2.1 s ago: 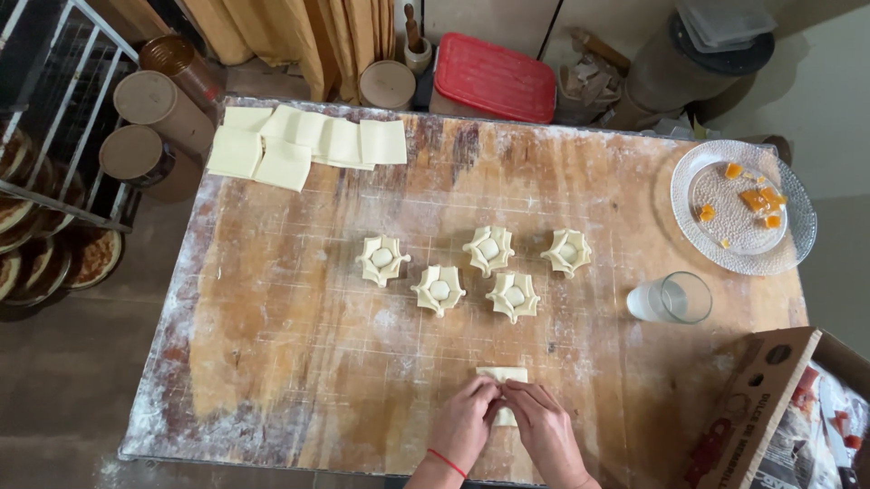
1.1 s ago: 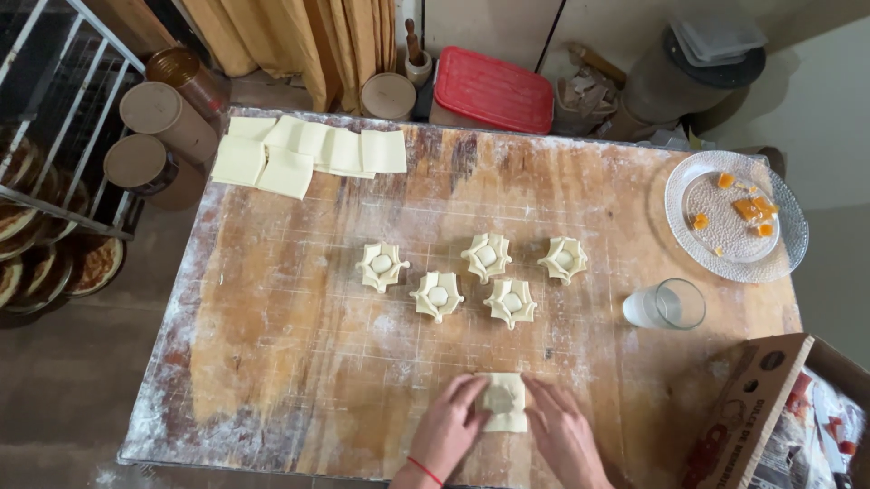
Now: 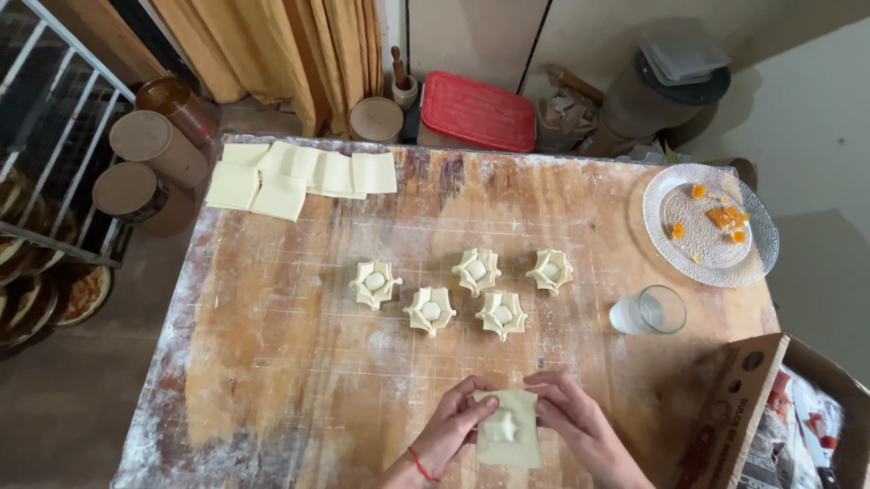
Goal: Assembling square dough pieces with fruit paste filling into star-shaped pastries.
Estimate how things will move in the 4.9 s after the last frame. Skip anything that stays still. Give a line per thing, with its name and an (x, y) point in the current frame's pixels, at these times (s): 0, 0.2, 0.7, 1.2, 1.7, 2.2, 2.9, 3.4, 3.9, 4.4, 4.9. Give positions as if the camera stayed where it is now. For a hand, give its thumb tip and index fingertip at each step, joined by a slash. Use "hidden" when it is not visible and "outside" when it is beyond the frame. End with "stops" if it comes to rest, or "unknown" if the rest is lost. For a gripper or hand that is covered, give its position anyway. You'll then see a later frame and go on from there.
star-folded filled pastry: (507, 428) (512, 425) (518, 408) (506, 413) (496, 415) (498, 417) (500, 424) (501, 414) (471, 395) (496, 398) (483, 415)
left hand: (493, 400)/(495, 396) (492, 391)/(501, 392) (497, 450)/(500, 412) (490, 444)/(485, 418) (481, 450)/(472, 417) (478, 452)/(477, 430) (474, 442)/(457, 406) (477, 415)/(451, 353) (441, 369)/(473, 362) (454, 416)/(476, 366) (459, 438)/(464, 416)
right hand: (541, 407)/(528, 383) (546, 446)/(536, 418) (537, 430)/(539, 413) (530, 435)/(528, 417) (524, 433)/(520, 418) (525, 436)/(519, 417) (530, 432)/(546, 400) (530, 426)/(553, 404) (528, 434)/(537, 398) (524, 421)/(525, 406) (511, 433)/(507, 416)

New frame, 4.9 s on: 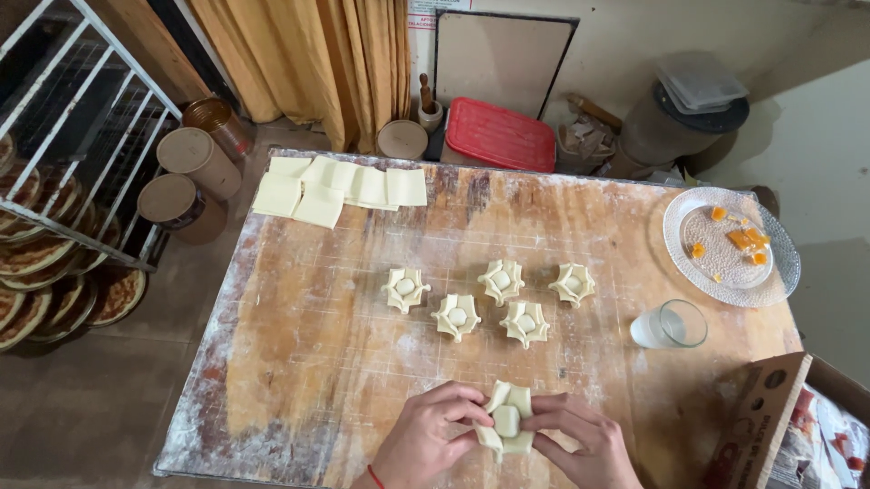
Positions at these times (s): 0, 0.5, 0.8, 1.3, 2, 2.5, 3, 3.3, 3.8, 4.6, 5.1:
star-folded filled pastry: (506, 420) (475, 401) (479, 404) (480, 402) (477, 401) (481, 404) (486, 405) (486, 406) (488, 409) (480, 402) (481, 402)
left hand: (482, 440)/(488, 419) (458, 405)/(449, 379) (456, 403)/(454, 381) (459, 411)/(460, 386) (468, 374)/(466, 377) (467, 371)/(466, 371) (487, 387)/(485, 383) (486, 387)/(481, 385) (481, 388)/(478, 388) (483, 415)/(477, 415) (481, 414)/(474, 415)
right hand: (532, 440)/(528, 422) (494, 407)/(503, 383) (499, 407)/(507, 388) (497, 414)/(504, 371) (494, 398)/(474, 371) (512, 395)/(502, 376) (500, 383)/(495, 376) (498, 382)/(491, 383) (500, 387)/(498, 381) (494, 419)/(484, 428) (501, 422)/(494, 426)

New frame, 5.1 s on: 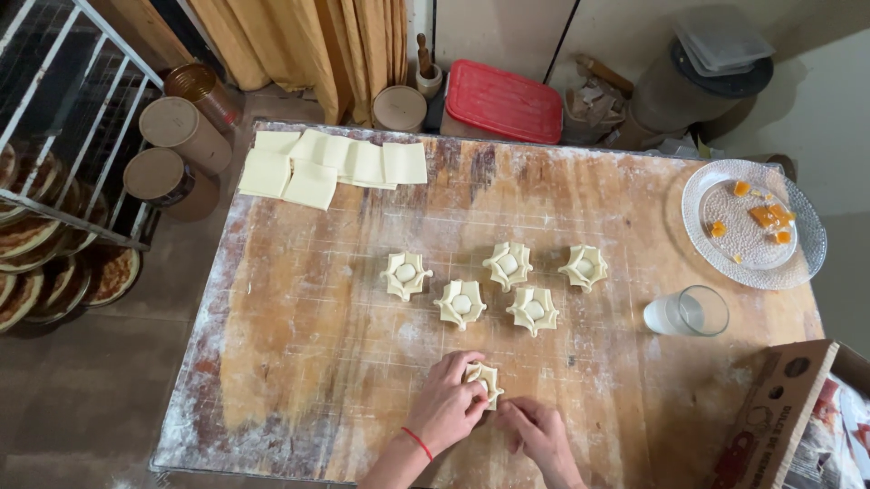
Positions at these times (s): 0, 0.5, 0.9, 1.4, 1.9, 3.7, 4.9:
star-folded filled pastry: (483, 386) (479, 385) (475, 384) (478, 386) (422, 344) (389, 315) (389, 315)
left hand: (484, 402)/(477, 404) (478, 411)/(472, 393) (458, 396)/(443, 394) (454, 396)/(457, 378) (401, 358)/(402, 348) (470, 388)/(481, 375) (651, 457)/(632, 426)
right hand: (504, 408)/(497, 411) (501, 411)/(501, 410) (491, 405)/(491, 386) (503, 401)/(499, 374) (450, 359)/(448, 347) (527, 412)/(511, 401) outside

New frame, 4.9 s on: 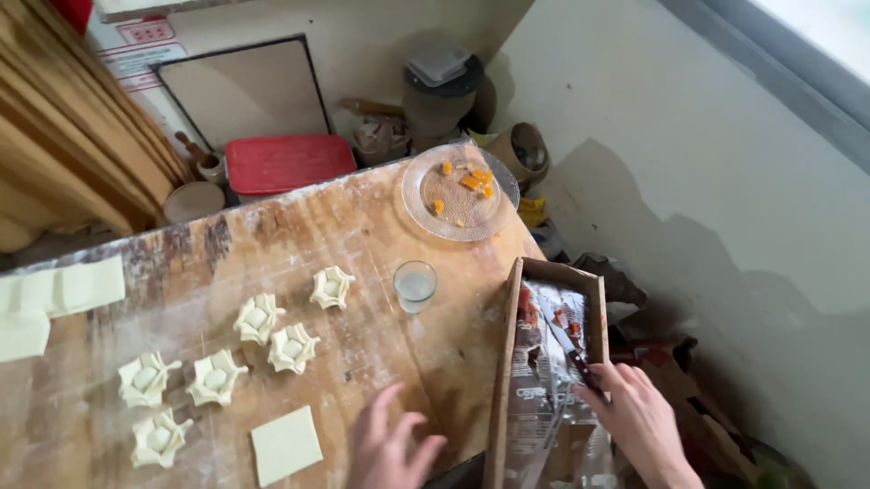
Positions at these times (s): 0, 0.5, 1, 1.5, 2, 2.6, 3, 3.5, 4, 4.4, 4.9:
black-handled knife: (572, 353) (640, 361) (671, 351) (635, 365) (633, 361) (591, 354) (576, 352) (562, 347) (549, 342) (552, 342) (556, 341)
long cardboard box: (549, 380) (549, 380) (549, 380) (549, 380) (559, 396) (559, 395) (562, 393) (562, 391) (565, 385) stops
printed clear plastic wrapper: (546, 374) (546, 374) (592, 368) (599, 371) (600, 371) (596, 383) stops
left hand: (440, 445)/(418, 425) (599, 472)/(552, 441) (671, 418)/(606, 375) (639, 407)/(592, 385) (541, 364)/(524, 346) (515, 353)/(517, 349) (513, 353)/(509, 338) (513, 351)/(507, 336) stops
right hand: (582, 393)/(601, 375) (657, 387)/(665, 360) (719, 371)/(689, 336) (689, 374)/(646, 354) (691, 373)/(646, 350) (642, 365)/(600, 344) (632, 356)/(583, 339) (619, 347)/(573, 336) (596, 337)/(568, 333) (564, 329)/(569, 329) (569, 338)/(562, 335)

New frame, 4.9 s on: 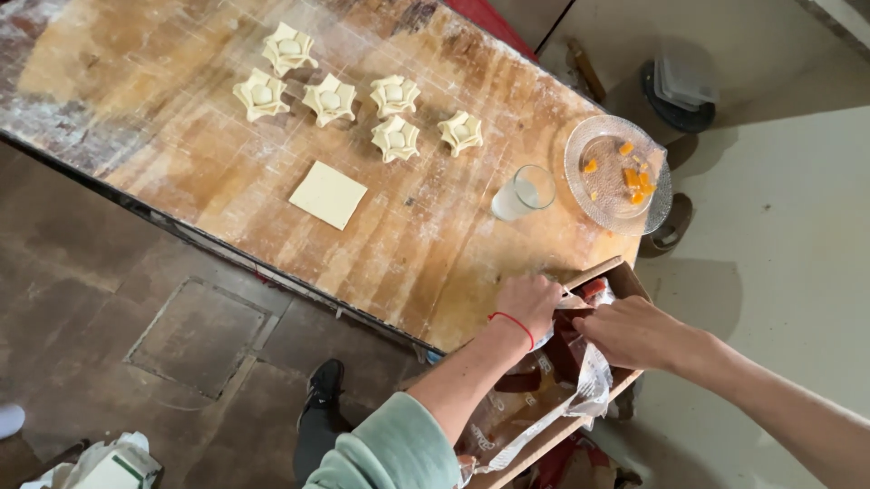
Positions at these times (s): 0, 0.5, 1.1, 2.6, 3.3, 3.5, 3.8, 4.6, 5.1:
black-handled knife: (590, 332) (589, 337) (590, 358) (595, 364) (595, 379) (597, 375) (600, 369) (610, 351) (586, 347)
long cardboard box: (546, 380) (553, 382) (555, 383) (556, 380) (536, 386) (533, 383) (520, 383) (524, 373) (524, 373)
dark red fruit paste block: (565, 344) (565, 344) (565, 344) (565, 344) (588, 356) (579, 360) (563, 369) (583, 348) (578, 357)
printed clear plastic wrapper: (590, 383) (590, 383) (590, 383) (590, 383) (598, 386) (599, 368) (590, 372) (613, 339) (613, 339)
left hand: (547, 305)/(549, 303) (543, 302)/(545, 306) (546, 300)/(546, 305) (546, 303)/(549, 305) (586, 328)/(582, 318) (573, 353)/(566, 346) (567, 353)/(563, 345) (563, 354)/(556, 359) (558, 349)/(553, 354)
right hand: (603, 340)/(598, 333) (616, 359)/(606, 346) (617, 376)/(604, 363) (624, 383)/(631, 383) (616, 392)/(619, 392) (594, 409)/(594, 395) (575, 432)/(577, 419) (623, 385)/(625, 370) (606, 382)/(601, 371)

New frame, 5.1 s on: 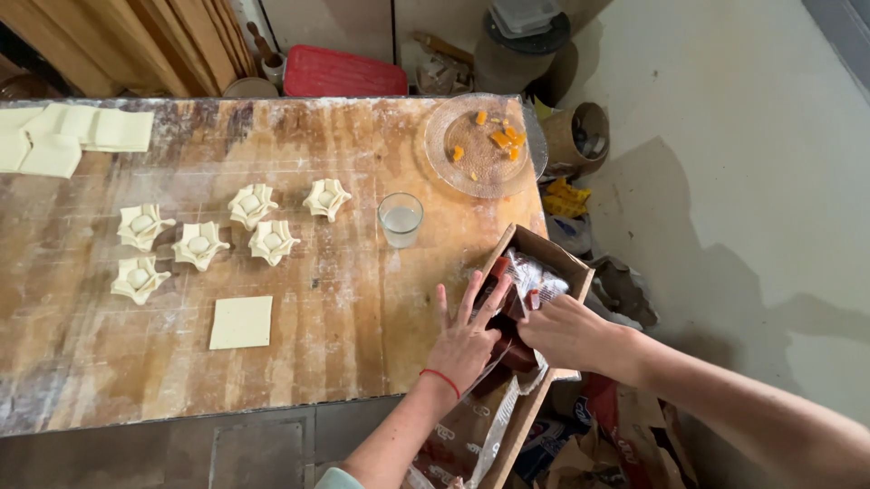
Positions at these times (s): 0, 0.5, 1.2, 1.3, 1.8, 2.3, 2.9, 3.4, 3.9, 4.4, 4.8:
black-handled knife: (513, 321) (532, 329) (563, 343) (570, 348) (649, 306) (616, 355) (549, 320) (529, 308) (528, 302) stops
dark red fruit paste block: (511, 333) (523, 327) (532, 321) (538, 322) (537, 305) (541, 304) (531, 281) (527, 293) stops
printed clear plastic wrapper: (533, 299) (519, 350) (529, 345) (531, 346) (484, 365) stops
left hand: (486, 339)/(484, 346) (495, 331)/(502, 327) (500, 358)/(498, 352) (513, 363)/(503, 351) (532, 298)/(530, 277) (505, 329)/(538, 270) (496, 307)/(524, 244) (500, 312)/(516, 259) stops
right hand: (544, 341)/(535, 335) (552, 327)/(565, 332) (581, 333)/(571, 331) (599, 333)/(581, 332) (680, 306)/(668, 295) (635, 405)/(642, 380) (528, 374)/(560, 345) (505, 374)/(537, 334) (499, 367)/(531, 326) (498, 362)/(527, 324) (496, 359)/(523, 323)

